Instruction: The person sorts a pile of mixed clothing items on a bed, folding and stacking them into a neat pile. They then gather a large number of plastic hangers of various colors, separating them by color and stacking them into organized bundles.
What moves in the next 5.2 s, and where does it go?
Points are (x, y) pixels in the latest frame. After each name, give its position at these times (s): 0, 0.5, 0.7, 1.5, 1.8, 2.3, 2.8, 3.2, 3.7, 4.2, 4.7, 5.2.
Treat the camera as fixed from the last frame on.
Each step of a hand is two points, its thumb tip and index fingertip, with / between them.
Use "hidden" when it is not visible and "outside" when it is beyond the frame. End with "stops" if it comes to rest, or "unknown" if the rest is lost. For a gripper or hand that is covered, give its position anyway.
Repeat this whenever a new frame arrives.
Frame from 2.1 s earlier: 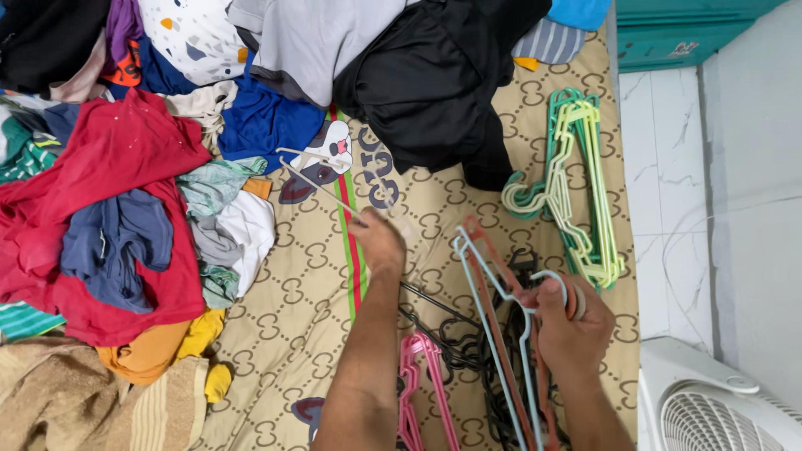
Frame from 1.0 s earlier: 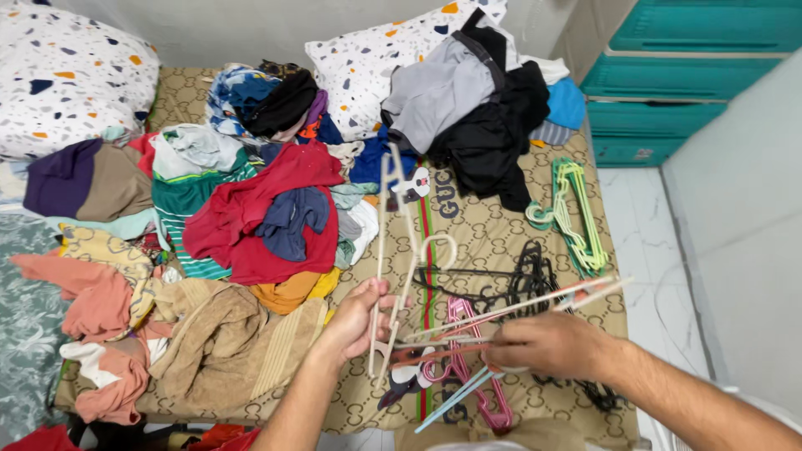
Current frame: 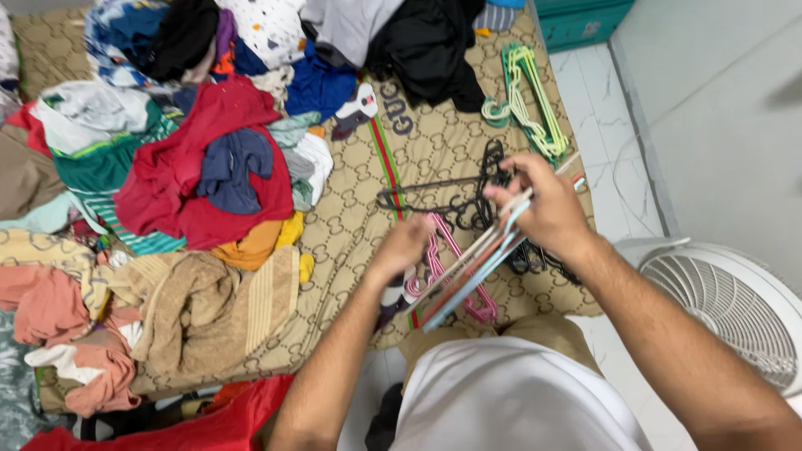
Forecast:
bunch of light blue, orange and beige hangers: (482, 263) (510, 271) (539, 266) (559, 262) (560, 255) (558, 245) (538, 229) (541, 239) (541, 230) (480, 243) (491, 226) (487, 195)
bunch of pink hangers: (449, 266) (449, 266) (449, 266) (449, 266) (449, 266) (449, 266) (448, 250) (446, 250) (445, 263) (461, 256) (479, 265) (474, 242)
left hand: (439, 221)/(438, 228) (474, 263)/(479, 249) (493, 271)/(507, 260) (549, 245)/(540, 217) (542, 226)/(535, 215) (479, 271)/(459, 273) (473, 274)/(457, 287) (472, 274)/(456, 284) (463, 287)/(455, 289) (489, 294)/(471, 287) (501, 291)/(480, 277) (490, 271)/(492, 264)
right hand: (491, 198)/(506, 171) (499, 251)/(488, 217) (545, 258)/(510, 241) (545, 204)/(536, 185) (541, 211)/(526, 180) (548, 202)/(541, 189) (550, 214)/(549, 198) (553, 205)/(554, 190) (552, 206)/(551, 193) (478, 280)/(472, 255) (460, 262)/(455, 239) (457, 217)/(456, 212)

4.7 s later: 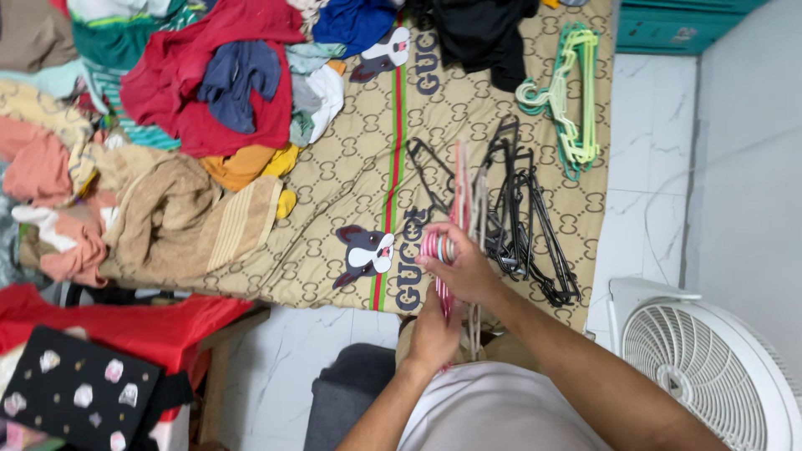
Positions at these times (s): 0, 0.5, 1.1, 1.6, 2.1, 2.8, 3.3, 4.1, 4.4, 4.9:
bunch of light blue, orange and beige hangers: (466, 232) (473, 197) (459, 195) (461, 225) (426, 244) (432, 247) (425, 253) (439, 260) stops
bunch of pink hangers: (441, 269) (441, 241) (425, 236) (418, 242) (398, 238) (428, 241) (422, 244) (434, 246) (438, 245) (440, 242)
bunch of black hangers: (511, 210) (511, 210) (511, 210) (511, 210) (511, 210) (511, 210) (506, 176) (515, 178) stops
left hand: (459, 303)/(443, 282) (454, 279)/(459, 272) (445, 265)/(445, 258) (444, 265)/(450, 249) (431, 252)/(432, 239) (444, 249)/(438, 248) (442, 255)/(440, 259) (449, 259)/(446, 261) stops
right hand: (421, 260)/(424, 235) (429, 211)/(430, 206) (429, 193)/(429, 185) (434, 187)/(438, 174) (409, 199)/(438, 151) (514, 259)/(512, 256) (464, 232)/(471, 216) (493, 245)/(504, 250) (491, 252)/(503, 256) (478, 245)/(485, 208)

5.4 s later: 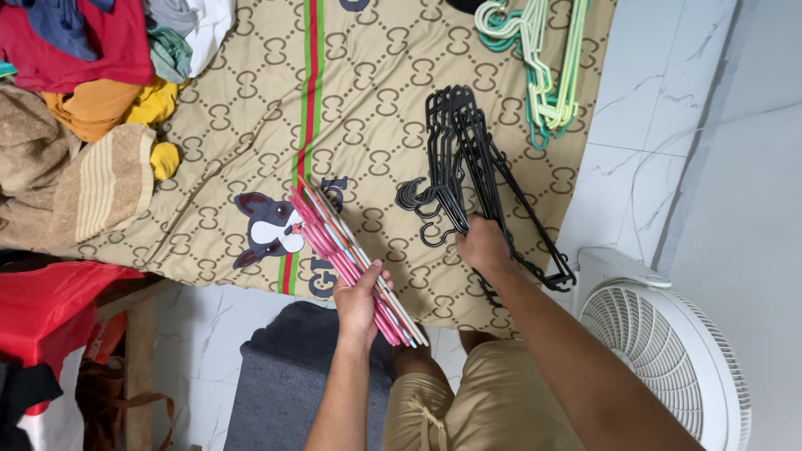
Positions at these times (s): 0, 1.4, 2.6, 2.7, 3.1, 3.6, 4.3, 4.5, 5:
bunch of light blue, orange and beige hangers: (361, 261) (376, 254) (384, 265) (419, 262) (522, 183) (537, 108) (514, 99) (516, 101) (543, 126)
bunch of pink hangers: (341, 261) (359, 259) (362, 267) (394, 260) (501, 175) (529, 67) (483, 91) (484, 109) (524, 125)
bunch of black hangers: (466, 182) (483, 212) (406, 334) (471, 321) (673, 167) outside (561, 5) (571, 1) (611, 74)
bunch of green hangers: (546, 56) (546, 56) (546, 56) (546, 56) (546, 56) (546, 56) (546, 56) (535, 64) (521, 94)
left hand: (378, 262)/(373, 263) (402, 273)/(394, 268) (414, 292)/(415, 266) (446, 282)/(444, 256) (544, 204)/(539, 187) (535, 93)/(537, 81) (469, 113)/(477, 120) (455, 117)/(489, 124) (523, 126)/(489, 134)
right hand: (458, 236)/(469, 228) (473, 278)/(485, 272) (401, 329)/(397, 297) (432, 316)/(424, 279) (556, 236)/(533, 207) (562, 138)/(559, 110) (478, 113)/(484, 94) (481, 97)/(477, 107) (563, 130)/(537, 139)

